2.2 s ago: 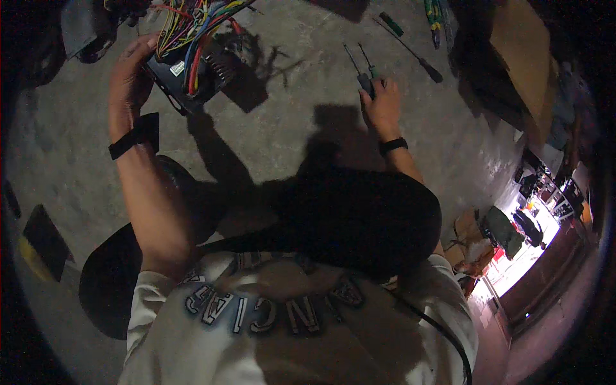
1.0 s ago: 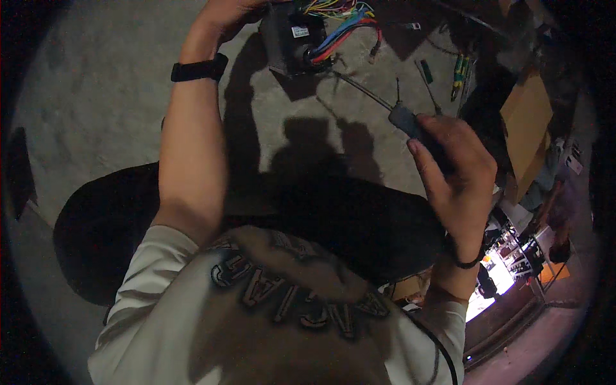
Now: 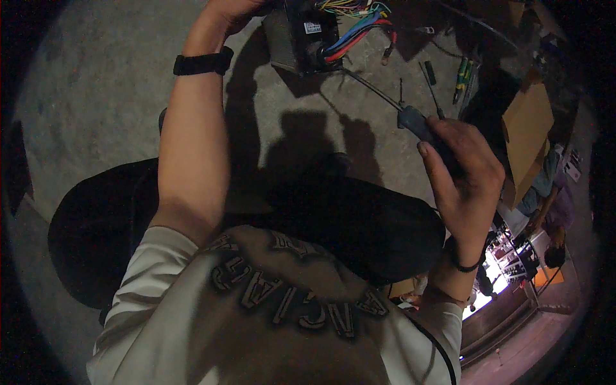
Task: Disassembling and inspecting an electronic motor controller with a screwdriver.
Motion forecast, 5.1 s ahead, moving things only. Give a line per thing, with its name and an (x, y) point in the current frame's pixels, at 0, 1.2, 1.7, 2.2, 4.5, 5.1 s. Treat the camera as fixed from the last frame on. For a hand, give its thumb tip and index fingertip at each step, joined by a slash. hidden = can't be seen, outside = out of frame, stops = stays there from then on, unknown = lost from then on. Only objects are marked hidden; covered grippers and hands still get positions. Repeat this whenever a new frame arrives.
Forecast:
black motor controller with colored wires: (305, 34) (298, 42) (293, 35) (304, 78) (344, 87) (348, 88)
screwdriver with gray and black handle: (409, 116) (382, 107) (378, 101) (342, 137) (371, 149) (367, 148)
left hand: outside outside/(286, 0) outside (329, 31)/(318, 39) (298, 102)/(317, 58) (303, 101)/(326, 63)
right hand: (427, 147)/(434, 126) (402, 152)/(398, 103) (412, 174)/(394, 87) (370, 170)/(363, 125) (397, 188)/(394, 154) (391, 183)/(389, 150)

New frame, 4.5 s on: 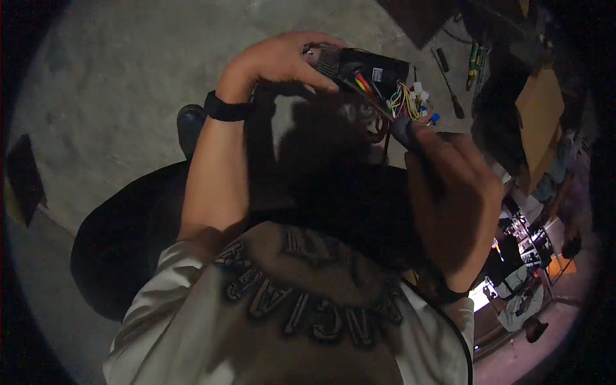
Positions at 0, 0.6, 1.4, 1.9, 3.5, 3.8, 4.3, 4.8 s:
black motor controller with colored wires: (368, 75) (372, 77) (340, 71) (330, 63) (340, 58) (339, 57) (352, 67) (353, 87)
left hand: (328, 90)/(341, 50) (332, 88)/(350, 54) (312, 95)/(327, 51) (307, 73)/(313, 49) (310, 63)/(320, 41) (310, 64)/(321, 40) (331, 76)/(342, 50) (330, 98)/(344, 73)
right hand: (425, 160)/(421, 130) (420, 155)/(417, 126) (374, 167)/(381, 136) (323, 117)/(340, 109) (317, 119)/(325, 110) (325, 116)/(331, 109) (348, 133)/(352, 129) (396, 145)/(399, 118)

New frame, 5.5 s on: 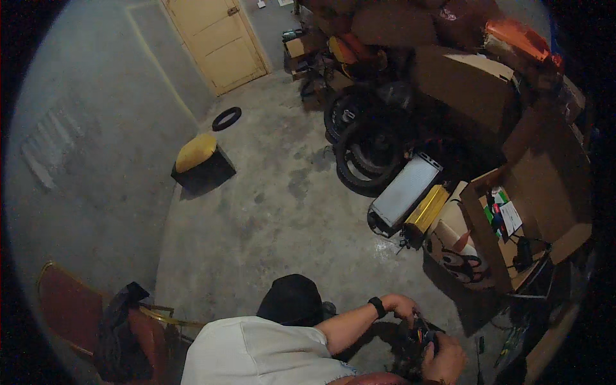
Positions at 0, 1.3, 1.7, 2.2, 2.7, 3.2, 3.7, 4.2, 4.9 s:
left hand: (409, 329)/(413, 324) (415, 323)/(424, 318) stops
right hand: (433, 344)/(439, 336) (429, 351)/(436, 342) (427, 350)/(435, 340) (426, 351)/(434, 340) (426, 350)/(434, 338) (424, 354)/(434, 336) (430, 347)/(433, 335) stops

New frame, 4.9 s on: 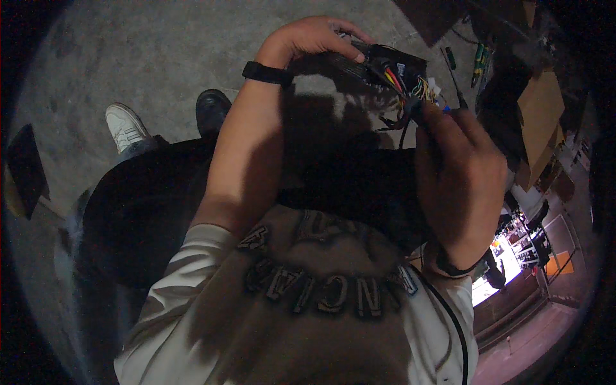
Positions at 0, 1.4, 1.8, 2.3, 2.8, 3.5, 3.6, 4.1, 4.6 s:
screwdriver with gray and black handle: (413, 107) (405, 98) (402, 90) (413, 88) (437, 83) (436, 74) (435, 75) (427, 79) (427, 76)
left hand: (361, 60)/(370, 46) (359, 83)/(371, 48) (354, 81)/(372, 46) (353, 76)/(366, 40) (346, 80)/(364, 40) (356, 84)/(366, 44) (356, 82)/(365, 43) stops
right hand: (433, 132)/(431, 109) (414, 126)/(422, 103) (423, 125)/(412, 97) (437, 124)/(436, 100) (461, 120)/(458, 93) (457, 113)/(456, 87) (464, 113)/(455, 85) (456, 130)/(444, 95) (457, 124)/(445, 93)

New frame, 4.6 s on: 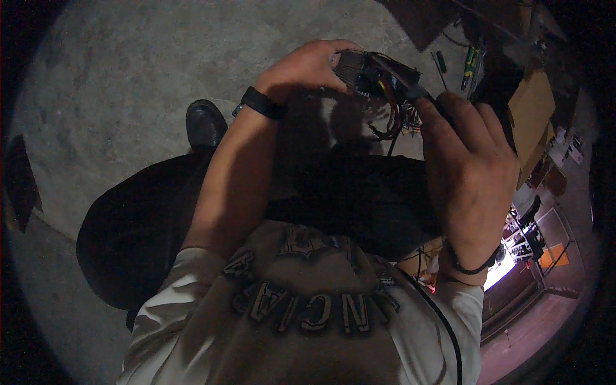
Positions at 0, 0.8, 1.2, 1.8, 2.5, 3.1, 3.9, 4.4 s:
black motor controller with colored wires: (379, 76) (380, 74) (381, 72) (382, 71) (378, 59) (375, 51) (367, 47) (370, 46)
screwdriver with gray and black handle: (415, 92) (415, 91) (414, 88) (422, 76) (411, 51) (424, 50) (466, 92) (469, 91)
left hand: (348, 88)/(359, 51) (347, 88)/(360, 52) (348, 86)/(360, 51) (349, 83)/(362, 49) (351, 70)/(361, 36) (346, 68)/(350, 30) (340, 58)/(333, 19) (349, 52)/(343, 23)
right hand: (441, 135)/(431, 107) (440, 131)/(429, 104) (440, 128)/(428, 103) (456, 128)/(429, 84) (440, 79)/(426, 56) (446, 70)/(441, 50) (476, 108)/(481, 95) (479, 110)/(483, 97)

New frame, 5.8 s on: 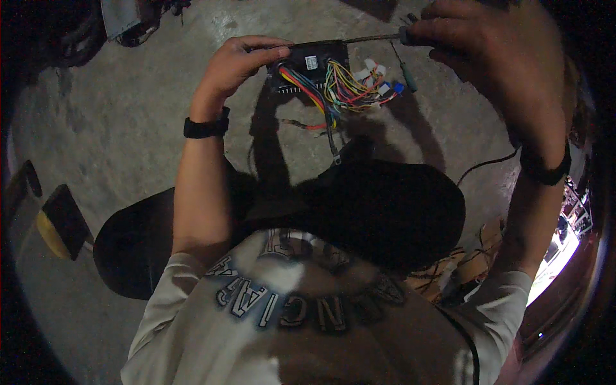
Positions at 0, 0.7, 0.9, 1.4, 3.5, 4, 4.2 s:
screwdriver with gray and black handle: (407, 36) (402, 29) (401, 28) (401, 30) (408, 79) stops
right hand: (440, 55)/(421, 34) (429, 39)/(420, 21) (419, 38)/(419, 25) (438, 44)/(426, 21) (432, 103)/(424, 82) (444, 119)/(414, 80) (446, 113)/(425, 77)

